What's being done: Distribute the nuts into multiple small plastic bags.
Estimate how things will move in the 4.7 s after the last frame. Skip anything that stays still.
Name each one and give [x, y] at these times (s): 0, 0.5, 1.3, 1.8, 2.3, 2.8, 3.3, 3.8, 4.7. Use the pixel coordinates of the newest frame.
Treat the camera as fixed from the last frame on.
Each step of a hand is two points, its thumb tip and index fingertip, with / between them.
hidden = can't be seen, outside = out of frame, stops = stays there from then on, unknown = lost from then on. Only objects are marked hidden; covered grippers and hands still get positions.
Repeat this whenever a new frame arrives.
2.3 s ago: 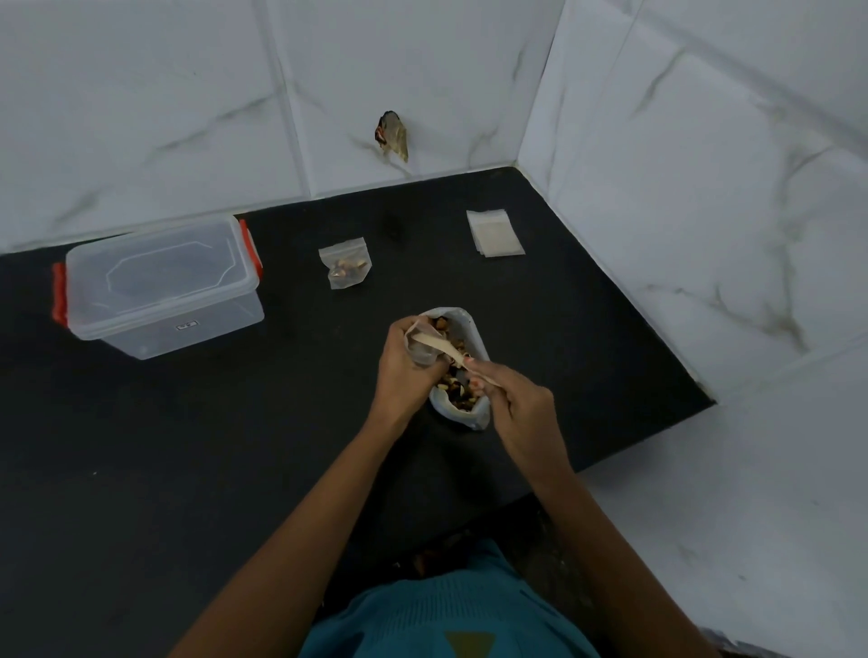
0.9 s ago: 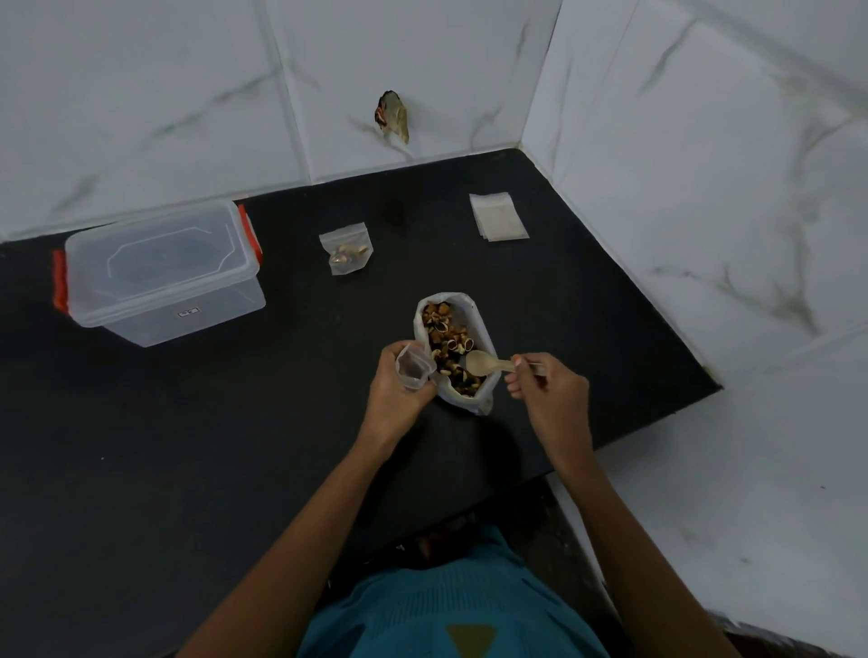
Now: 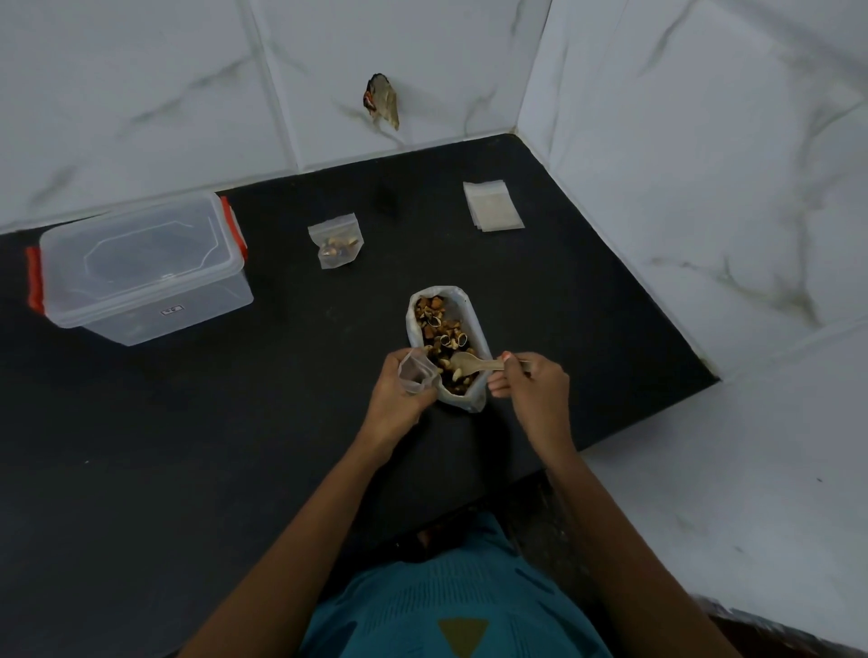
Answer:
small wooden spoon: [486, 365] [486, 366] [491, 370] [494, 362] [483, 343] [462, 342] [456, 343] [470, 331] [476, 355]
small clear zip bag: [418, 372] [417, 373] [413, 373] [416, 374] [423, 352] [431, 338] [429, 334] [425, 329] [409, 345]
left hand: [440, 379]/[422, 348] [438, 382]/[424, 348] [434, 386]/[423, 347] [440, 386]/[420, 346] [453, 370]/[421, 327] [465, 353]/[428, 310] [463, 345]/[430, 305] [456, 343]/[423, 301] [442, 357]/[409, 315]
right hand: [508, 353]/[495, 356] [503, 348]/[491, 358] [517, 363]/[503, 368] [530, 359]/[515, 362] [526, 335]/[505, 340] [480, 343]/[472, 333] [475, 362]/[466, 338] [498, 342]/[489, 329] [499, 355]/[491, 352]

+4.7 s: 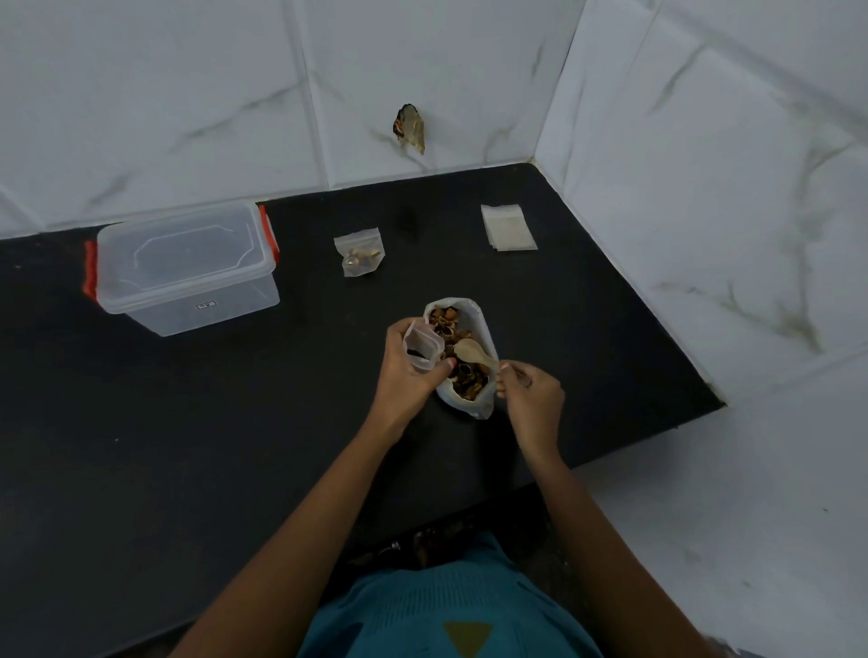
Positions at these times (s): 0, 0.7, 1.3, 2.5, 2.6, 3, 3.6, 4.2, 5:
small clear zip bag: [423, 347] [433, 342] [436, 323] [435, 299] [431, 294] [429, 292] [429, 293] [438, 296] [455, 298]
left hand: [453, 361]/[425, 320] [463, 356]/[433, 314] [420, 297]/[420, 288] [433, 281]/[440, 271] [427, 275]/[434, 266] [423, 274]/[427, 260] [441, 271]/[440, 261] [430, 271]/[435, 261] [433, 270]/[440, 256]
right hand: [508, 364]/[500, 361] [454, 342]/[452, 330] [453, 308]/[452, 290] [447, 276]/[474, 241] [444, 271]/[459, 243] [462, 264]/[453, 262] [458, 266]/[450, 260] [466, 266]/[454, 260] [467, 275]/[456, 269]

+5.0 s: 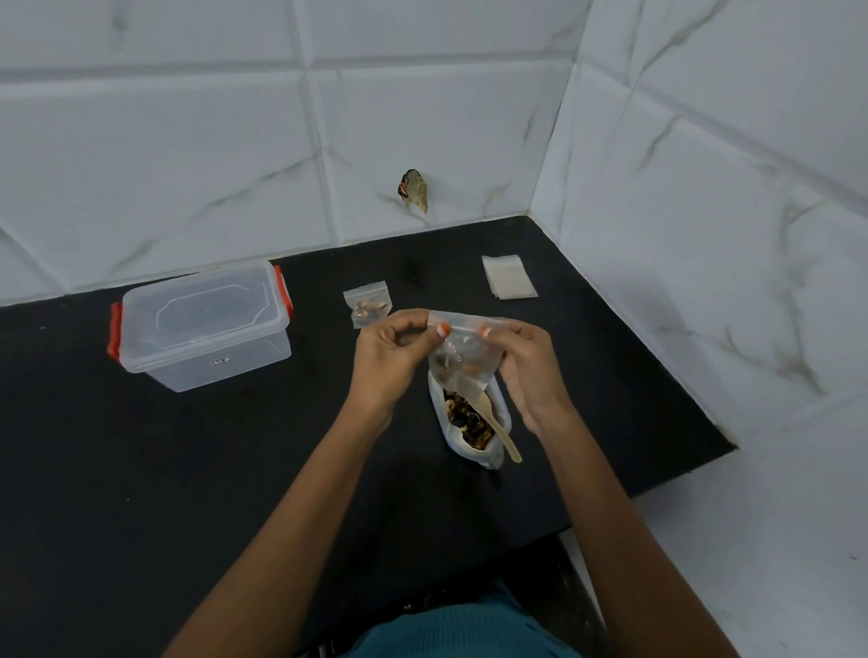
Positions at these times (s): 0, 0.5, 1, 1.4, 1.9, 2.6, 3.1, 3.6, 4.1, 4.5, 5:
small clear zip bag: [464, 353] [471, 357] [479, 356] [471, 349] [460, 328] [449, 294] [440, 290] [433, 295] [436, 283] stops
left hand: [442, 327]/[448, 314] [447, 333]/[454, 328] [461, 337]/[468, 326] [454, 325]/[461, 314] [437, 304]/[445, 307] [449, 310]/[435, 269] [436, 296]/[420, 271] [433, 308]/[415, 282] [450, 282]/[446, 273] [494, 276]/[486, 271] [499, 280]/[492, 271]
right hand: [475, 331]/[464, 325] [472, 340]/[465, 336] [470, 338]/[466, 332] [458, 328]/[459, 323] [471, 306]/[463, 303] [469, 274]/[460, 273] [451, 270]/[460, 261] [443, 284]/[442, 270] [484, 264]/[479, 259] [521, 275]/[529, 269] [526, 274]/[531, 271]

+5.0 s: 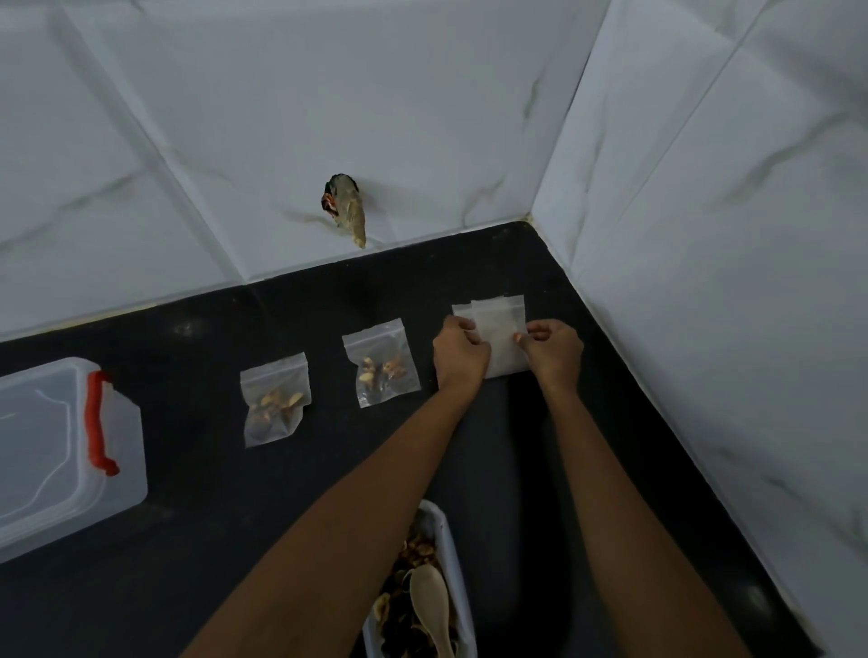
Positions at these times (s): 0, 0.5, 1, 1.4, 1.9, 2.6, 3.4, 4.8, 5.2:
small clear zip bag: [488, 338] [494, 337] [453, 467] outside outside outside outside outside outside
left hand: [478, 345]/[469, 326] [476, 329]/[482, 343] [417, 445]/[434, 454] [318, 625]/[338, 591] outside outside outside outside outside/[341, 642]
right hand: [519, 332]/[527, 324] [518, 332]/[525, 324] [470, 465]/[475, 448] [373, 641]/[363, 616] outside outside outside outside outside/[362, 649]

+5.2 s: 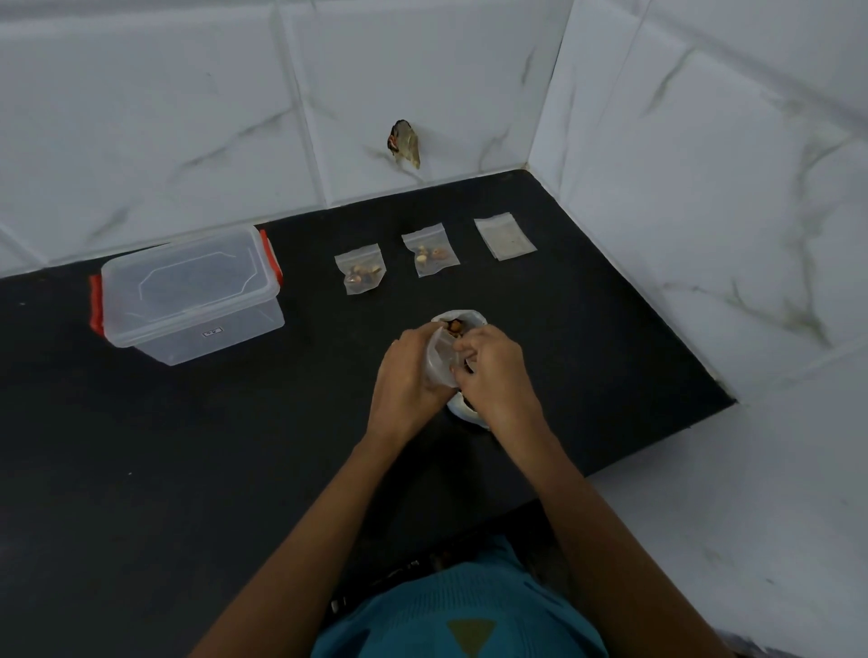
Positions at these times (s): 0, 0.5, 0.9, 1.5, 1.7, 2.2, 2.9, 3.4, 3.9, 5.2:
small wooden spoon: [502, 395] [502, 395] [502, 395] [495, 375] [491, 357] [507, 365] [498, 370] [496, 372] [503, 369] [471, 348]
small clear zip bag: [442, 358] [442, 361] [439, 367] [427, 379] [426, 379] [427, 380] [428, 386] [427, 385] [426, 385] [443, 355]
left hand: [471, 371]/[444, 320] [463, 372]/[449, 336] [468, 374]/[456, 345] [450, 378]/[440, 365] [448, 377]/[437, 362] [452, 388]/[431, 356] [456, 390]/[444, 373] [453, 388]/[443, 372] [451, 387]/[441, 371] [483, 374]/[444, 336]
right hand: [453, 353]/[453, 330] [442, 368]/[451, 336] [478, 363]/[473, 356] [509, 389]/[509, 380] [503, 362]/[497, 349] [520, 356]/[512, 352] [522, 359]/[510, 360] [522, 366]/[508, 367] [535, 362]/[523, 363] [487, 338]/[478, 335]

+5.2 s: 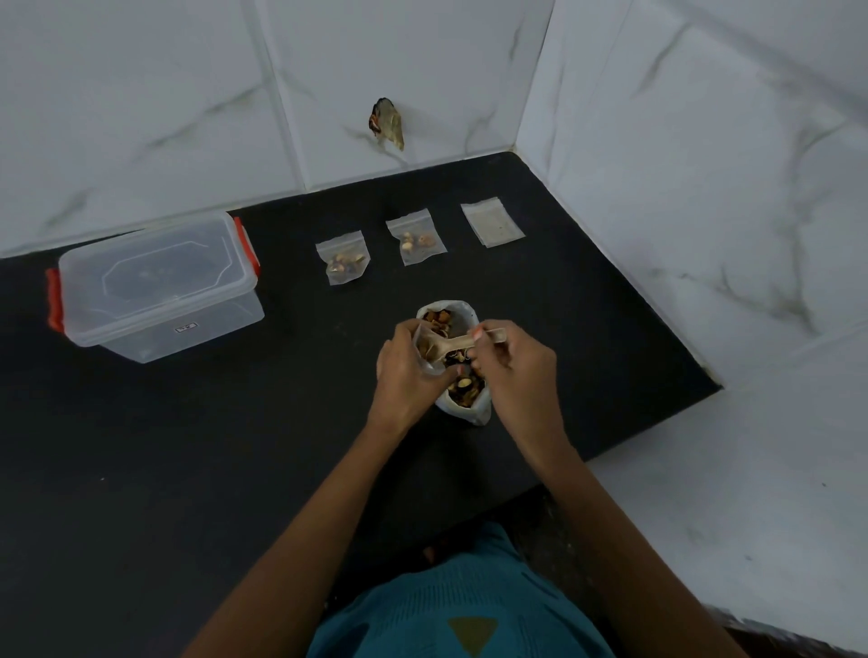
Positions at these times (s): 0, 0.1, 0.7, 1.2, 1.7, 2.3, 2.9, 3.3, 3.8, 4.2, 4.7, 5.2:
small wooden spoon: [461, 342] [455, 346] [460, 340] [470, 336] [465, 336] [468, 346] [480, 331] [491, 317] [482, 335] [476, 331] stops
small clear zip bag: [431, 349] [435, 347] [437, 345] [438, 344] [431, 338] [436, 338] [437, 336] [419, 336] [400, 350] [412, 349] stops
left hand: [473, 368]/[432, 328] [470, 366]/[438, 331] [473, 361]/[444, 322] [475, 356]/[443, 322] [464, 349]/[433, 314] [460, 350]/[441, 315] [469, 363]/[439, 308] [449, 349]/[424, 308] [427, 353]/[405, 323] [435, 353]/[413, 320] stops
right hand: [478, 332]/[468, 329] [463, 337]/[453, 331] [468, 334]/[460, 331] [484, 331]/[474, 328] [492, 344]/[473, 337] [498, 359]/[477, 346] [508, 331]/[498, 319] [536, 316]/[521, 309] [495, 339]/[489, 329] [481, 337]/[477, 326] [505, 329]/[494, 327] [497, 328]/[486, 327]

